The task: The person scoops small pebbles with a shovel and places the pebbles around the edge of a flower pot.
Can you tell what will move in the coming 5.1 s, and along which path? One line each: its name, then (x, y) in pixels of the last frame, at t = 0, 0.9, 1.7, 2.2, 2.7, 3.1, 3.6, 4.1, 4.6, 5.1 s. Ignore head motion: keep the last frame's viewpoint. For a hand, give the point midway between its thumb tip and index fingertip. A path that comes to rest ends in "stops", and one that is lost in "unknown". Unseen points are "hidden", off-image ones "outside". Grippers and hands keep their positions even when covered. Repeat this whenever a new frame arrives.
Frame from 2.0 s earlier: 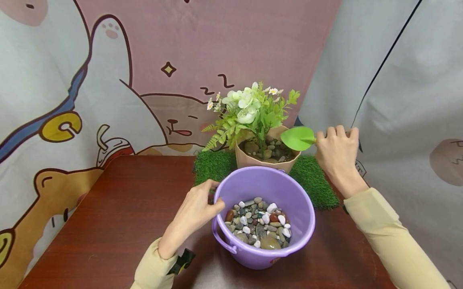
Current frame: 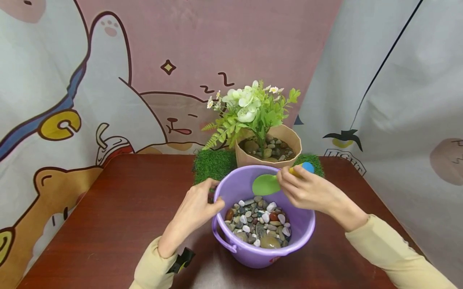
green toy shovel with yellow handle: (271, 184) (264, 190) (260, 199) (261, 201) (262, 202) (256, 207) (256, 208) (255, 206) (252, 210) (254, 211)
right hand: (289, 178) (280, 180) (276, 186) (278, 187) (281, 189) (275, 196) (274, 196) stops

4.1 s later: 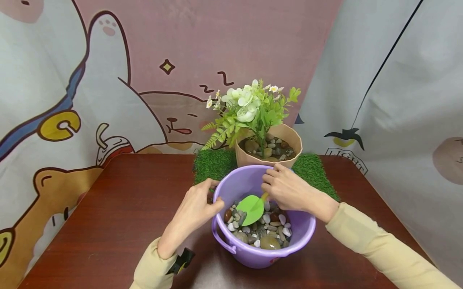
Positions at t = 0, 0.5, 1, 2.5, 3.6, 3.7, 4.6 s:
green toy shovel with yellow handle: (255, 206) (252, 211) (254, 212) (287, 167) (318, 140) (319, 137) (314, 132)
scoop of a few gray pebbles: (239, 217) (235, 221) (238, 224) (265, 168) (296, 136) (296, 136) hidden
right hand: (272, 195) (269, 197) (271, 196) (312, 163) (345, 140) (345, 138) (342, 132)

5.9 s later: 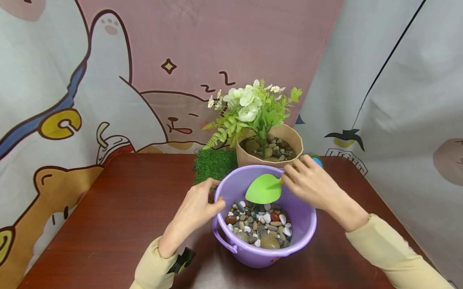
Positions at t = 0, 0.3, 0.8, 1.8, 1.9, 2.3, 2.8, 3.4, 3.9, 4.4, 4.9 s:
green toy shovel with yellow handle: (269, 188) (264, 195) (259, 199) (252, 211) (252, 211) (253, 211) (254, 208) (258, 206) (278, 189) (300, 168) (313, 153)
scoop of white, beige and gray pebbles: hidden hidden hidden (234, 216) (235, 217) (234, 219) (234, 217) (236, 218) (255, 194) (274, 165) (288, 150)
right hand: (292, 178) (284, 186) (279, 191) (272, 201) (272, 202) (272, 202) (276, 196) (278, 196) (301, 183) (326, 165) (338, 151)

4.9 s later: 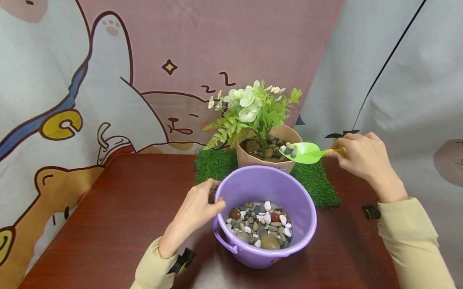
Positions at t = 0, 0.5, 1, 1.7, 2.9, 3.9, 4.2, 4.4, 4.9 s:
green toy shovel with yellow handle: (313, 153) (315, 145) (313, 141) (310, 142) (267, 206) (264, 211) (264, 211) (264, 210) (259, 213)
right hand: (338, 152) (339, 141) (340, 135) (341, 137) (285, 190) (280, 196) (280, 196) (281, 194) (276, 197)

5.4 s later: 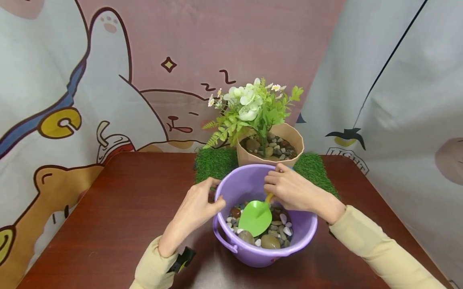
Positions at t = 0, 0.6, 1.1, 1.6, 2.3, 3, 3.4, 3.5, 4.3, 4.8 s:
green toy shovel with yellow handle: (259, 214) (261, 222) (262, 223) (262, 219) (265, 200) (281, 172) (285, 158) (283, 156) (270, 153) (273, 148)
large gray-beige stone: (246, 238) (251, 242) (250, 241) (249, 238) (244, 212) (255, 174) (258, 156) (258, 151) (252, 145) hidden
right hand: (275, 200) (273, 206) (274, 206) (275, 201) (283, 185) (304, 165) (308, 154) (306, 152) (294, 152) (303, 147)

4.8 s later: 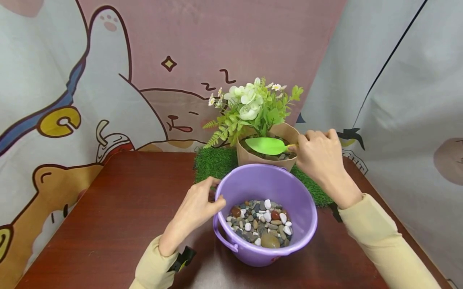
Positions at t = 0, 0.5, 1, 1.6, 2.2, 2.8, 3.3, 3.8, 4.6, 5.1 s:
green toy shovel with yellow handle: (273, 147) (274, 163) (267, 193) (261, 201) (258, 201) (257, 201) (255, 204) (255, 214) (256, 217) (258, 214)
right hand: (303, 147) (306, 158) (290, 181) (283, 188) (276, 187) (272, 187) (269, 188) (271, 194) (269, 203) (272, 200)

